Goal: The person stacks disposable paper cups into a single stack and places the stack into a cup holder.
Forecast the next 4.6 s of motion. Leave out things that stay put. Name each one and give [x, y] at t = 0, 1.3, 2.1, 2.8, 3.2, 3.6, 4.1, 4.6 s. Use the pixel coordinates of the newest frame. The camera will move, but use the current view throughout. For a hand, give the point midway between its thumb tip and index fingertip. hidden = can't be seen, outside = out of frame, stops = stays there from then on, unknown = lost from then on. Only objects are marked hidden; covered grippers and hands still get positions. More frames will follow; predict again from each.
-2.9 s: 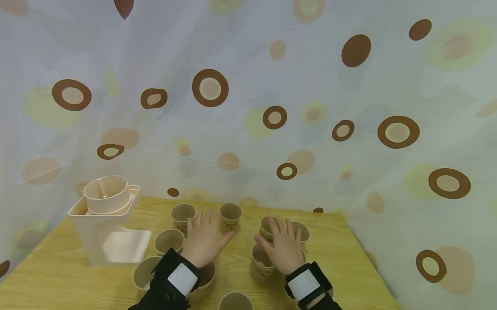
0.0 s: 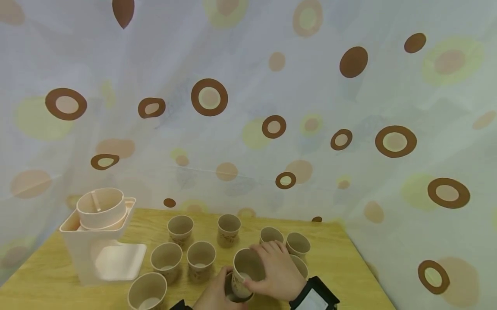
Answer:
brown paper cup: [246, 271] [240, 277] [238, 279] stops
right hand: [252, 259] [247, 269] [246, 272] [245, 275] [244, 277] [262, 252] [266, 261] [266, 253]

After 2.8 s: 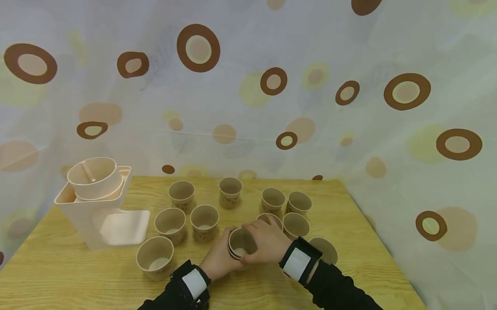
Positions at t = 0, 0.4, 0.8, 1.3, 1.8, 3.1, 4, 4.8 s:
brown paper cup: [238, 253] [238, 252] [243, 254] [243, 254] [243, 254] [246, 248] stops
brown paper cup: [241, 243] [241, 244] [244, 245] [244, 245] [244, 244] [246, 240] [249, 236] [246, 241]
brown paper cup: [269, 221] [269, 221] [265, 229] [265, 229] [265, 225] [271, 218] [268, 214] [252, 222]
right hand: [249, 238] [248, 239] [265, 216] [269, 224] [269, 217] [277, 208] [274, 207] [259, 213]

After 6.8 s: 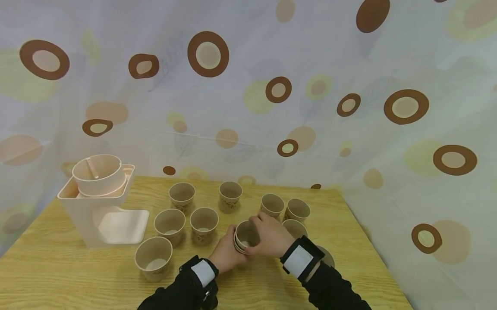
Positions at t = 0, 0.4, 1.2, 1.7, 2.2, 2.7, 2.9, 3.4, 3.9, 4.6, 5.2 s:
brown paper cup: [295, 229] [295, 229] [295, 229] [295, 229] [294, 244] [291, 246] [289, 244] [291, 245] [304, 247] stops
right hand: [253, 231] [253, 233] [253, 236] [291, 224] [290, 225] [288, 224] [284, 223] [282, 222] [283, 223] [284, 222] [283, 217]

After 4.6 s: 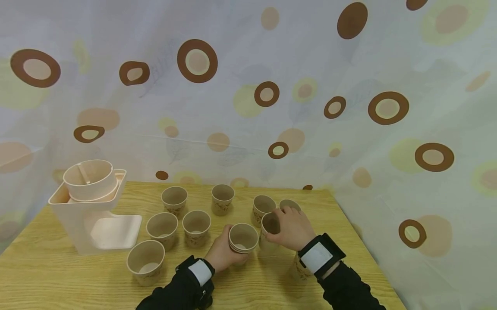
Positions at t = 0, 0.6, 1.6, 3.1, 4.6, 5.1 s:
brown paper cup: [270, 230] [269, 225] [259, 222] [243, 228] [239, 231] [239, 232]
right hand: [275, 221] [273, 217] [262, 212] [247, 221] [245, 227] [245, 228]

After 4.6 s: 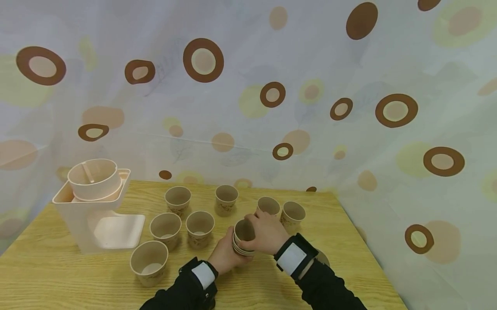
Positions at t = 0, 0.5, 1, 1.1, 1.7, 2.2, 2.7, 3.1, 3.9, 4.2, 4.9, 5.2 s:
brown paper cup: [321, 260] [321, 260] [321, 260] [321, 260] [321, 260] [312, 265] [307, 268] [303, 265] [279, 238] [274, 234] [269, 226] [261, 225]
right hand: [249, 229] [249, 230] [249, 232] [249, 232] [247, 235] [269, 230] [304, 250] [302, 247] [279, 220] [276, 218] [273, 213] [267, 213]

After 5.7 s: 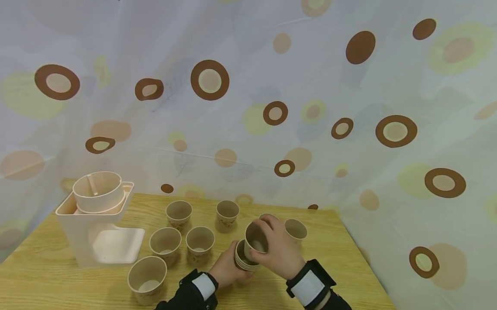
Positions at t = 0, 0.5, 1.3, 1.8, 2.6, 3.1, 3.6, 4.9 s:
brown paper cup: [256, 241] [251, 246] [248, 250] [246, 251] [246, 251] stops
right hand: [258, 232] [254, 238] [250, 242] [251, 243] [251, 242] [250, 243] [250, 245] [300, 225]

